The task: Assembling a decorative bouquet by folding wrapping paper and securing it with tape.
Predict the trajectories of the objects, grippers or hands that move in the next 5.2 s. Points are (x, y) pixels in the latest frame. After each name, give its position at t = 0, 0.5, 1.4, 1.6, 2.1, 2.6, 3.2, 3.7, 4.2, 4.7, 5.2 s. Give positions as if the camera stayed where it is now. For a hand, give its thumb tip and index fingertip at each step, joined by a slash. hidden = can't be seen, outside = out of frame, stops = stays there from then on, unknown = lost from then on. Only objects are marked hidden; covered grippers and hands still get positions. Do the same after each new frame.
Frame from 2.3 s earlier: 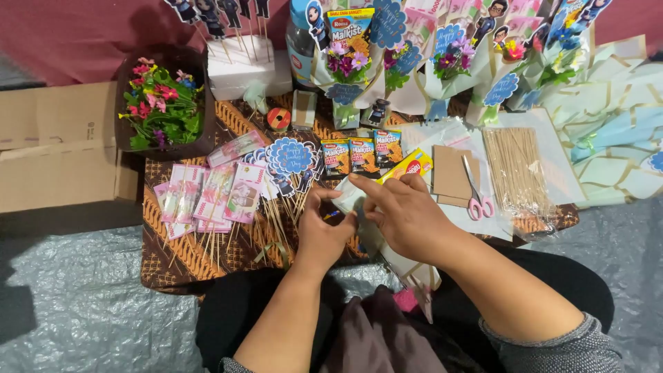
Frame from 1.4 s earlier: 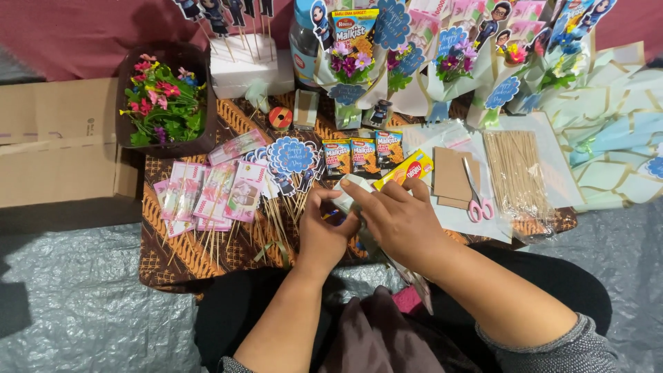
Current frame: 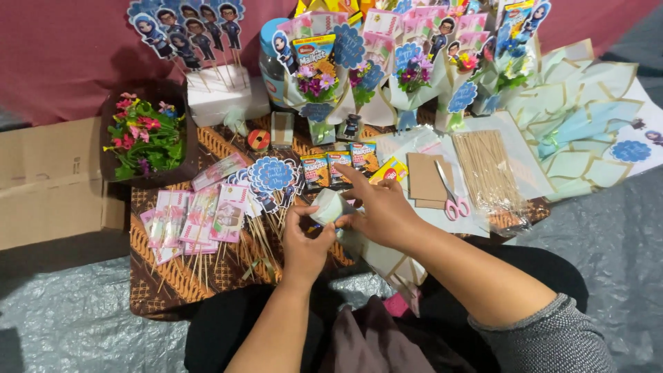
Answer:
wrapped money bouquet with blue flowers: (381, 254) (406, 208) (394, 195) (395, 197) (391, 200) (418, 181) stops
pink-handled scissors: (451, 194) (451, 194) (451, 194) (451, 194) (451, 194) (451, 194) (451, 194) (451, 194) (451, 194) (451, 194) (451, 216)
left hand: (331, 226)/(316, 212) (333, 218)/(337, 217) (400, 269)/(387, 252) (397, 264)/(382, 249) (389, 235)/(366, 230) (364, 231)/(359, 219) (241, 216)/(235, 208) (342, 232)/(357, 215) (360, 240)/(353, 230) (369, 252)/(373, 237) (364, 245)/(375, 238)
right hand: (338, 224)/(341, 167) (450, 226)/(461, 207) (413, 265)/(404, 246) (400, 276)/(400, 250) (406, 262)/(404, 242) (431, 221)/(438, 214) (381, 248)/(381, 238) (368, 257)/(368, 249) (405, 232)/(404, 232) (394, 242)/(394, 238) (448, 223)/(456, 216)

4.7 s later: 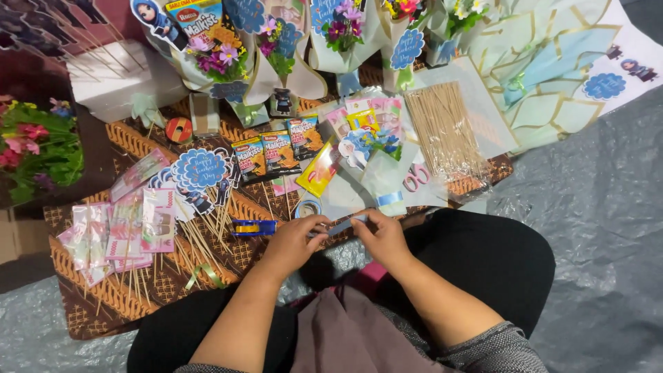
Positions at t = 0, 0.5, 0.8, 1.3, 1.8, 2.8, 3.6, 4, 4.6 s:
pink-handled scissors: (413, 174) (416, 181) (412, 185) (458, 194) (337, 229) (339, 232) (353, 259) (360, 256) (359, 260)
left hand: (325, 239)/(328, 222) (319, 233)/(329, 224) (313, 233)/(325, 222) (311, 227)/(323, 217) (313, 244)/(314, 240) (316, 235)/(318, 237) (308, 261)/(303, 236) (308, 261)/(305, 237) (308, 265)/(309, 244)
right hand: (352, 225)/(351, 220) (412, 190)/(421, 180) (414, 197)/(421, 187) (467, 203)/(480, 191) (340, 242)/(334, 218) (321, 255)/(329, 235) (368, 283)/(349, 259) (376, 275)/(359, 257) (373, 277)/(359, 259)

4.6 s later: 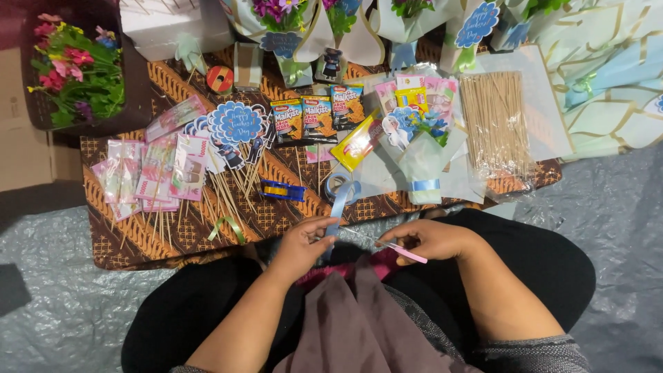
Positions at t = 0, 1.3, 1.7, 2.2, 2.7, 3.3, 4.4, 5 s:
pink-handled scissors: (385, 245) (384, 248) (383, 250) (378, 253) stops
left hand: (333, 241)/(336, 219) (334, 244)/(340, 216) (339, 247)/(343, 219) (340, 254)/(345, 218) (340, 256)/(343, 218) (339, 260)/(347, 220) stops
right hand: (399, 264)/(384, 243) (399, 268)/(385, 247) (396, 271)/(380, 250) (391, 273)/(373, 253) stops

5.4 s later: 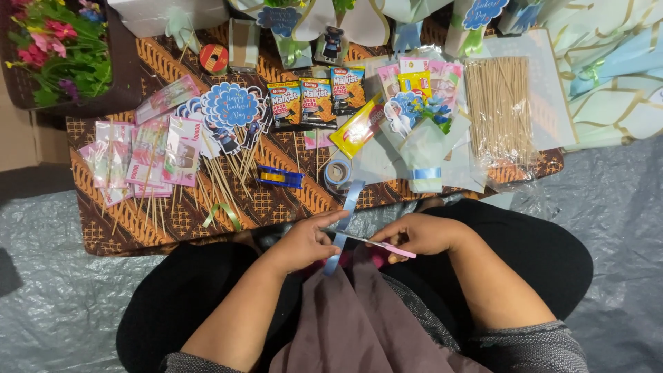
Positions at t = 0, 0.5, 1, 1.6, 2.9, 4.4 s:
pink-handled scissors: (374, 243) (375, 191) (401, 180) (376, 195) (390, 190) (383, 182)
short piece of light blue ribbon: (335, 255) (325, 194) (382, 229) (369, 216) (376, 221) (363, 205)
left hand: (337, 252)/(346, 213) (333, 200)/(314, 181) (377, 227)/(387, 223) (369, 215)/(365, 208) (382, 225)/(380, 235) (359, 212)/(356, 199)
right hand: (389, 263)/(370, 241) (364, 214)/(363, 200) (380, 208)/(386, 183) (368, 222)/(368, 194) (375, 218)/(379, 192) (365, 198)/(374, 176)

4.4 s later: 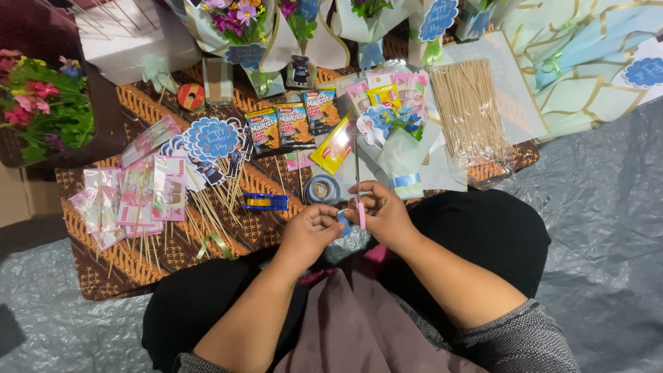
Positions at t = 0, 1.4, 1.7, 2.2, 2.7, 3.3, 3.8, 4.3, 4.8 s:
pink-handled scissors: (359, 197) (363, 198) (361, 198) (331, 237) stops
short piece of light blue ribbon: (344, 221) (344, 215) (343, 215) (295, 193) (303, 197) stops
left hand: (342, 228)/(338, 215) (347, 231)/(339, 211) (342, 228)/(337, 213) (292, 198)/(281, 189) (303, 203)/(292, 193) stops
right hand: (344, 214)/(351, 191) (343, 216)/(353, 195) (341, 216)/(350, 195) (330, 259)/(324, 231) (328, 255)/(321, 230) (329, 255)/(323, 228) stops

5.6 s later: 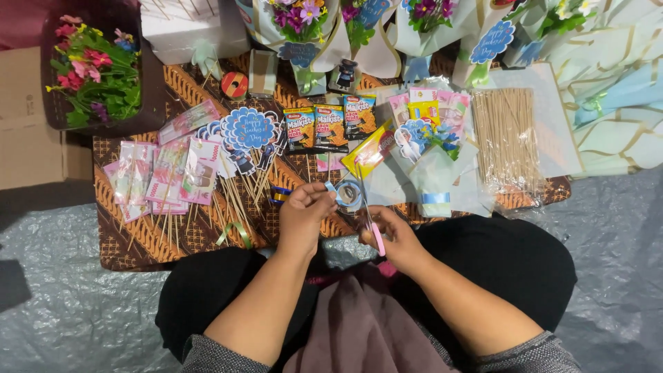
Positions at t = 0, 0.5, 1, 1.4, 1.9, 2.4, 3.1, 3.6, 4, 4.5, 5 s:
pink-handled scissors: (370, 219) (357, 243) stops
short piece of light blue ribbon: (334, 192) (313, 186) (316, 186) (314, 185) (315, 186) (315, 186) (308, 188) (316, 192) (315, 192) (316, 193) (304, 184)
left hand: (334, 193)/(324, 188) (312, 188)/(301, 181) (314, 187)/(305, 180) (313, 186)/(304, 180) (315, 187)/(306, 181) (315, 187)/(306, 182) (307, 189)/(297, 181) (317, 194)/(309, 184) (318, 195)/(309, 184) (318, 195)/(309, 182) (305, 186)/(298, 172)
right hand: (360, 233)/(360, 213) (354, 264)/(349, 233) (356, 267)/(354, 233) (355, 268)/(353, 234) (355, 266)/(353, 235) (355, 266)/(353, 234) (363, 273)/(357, 244) stops

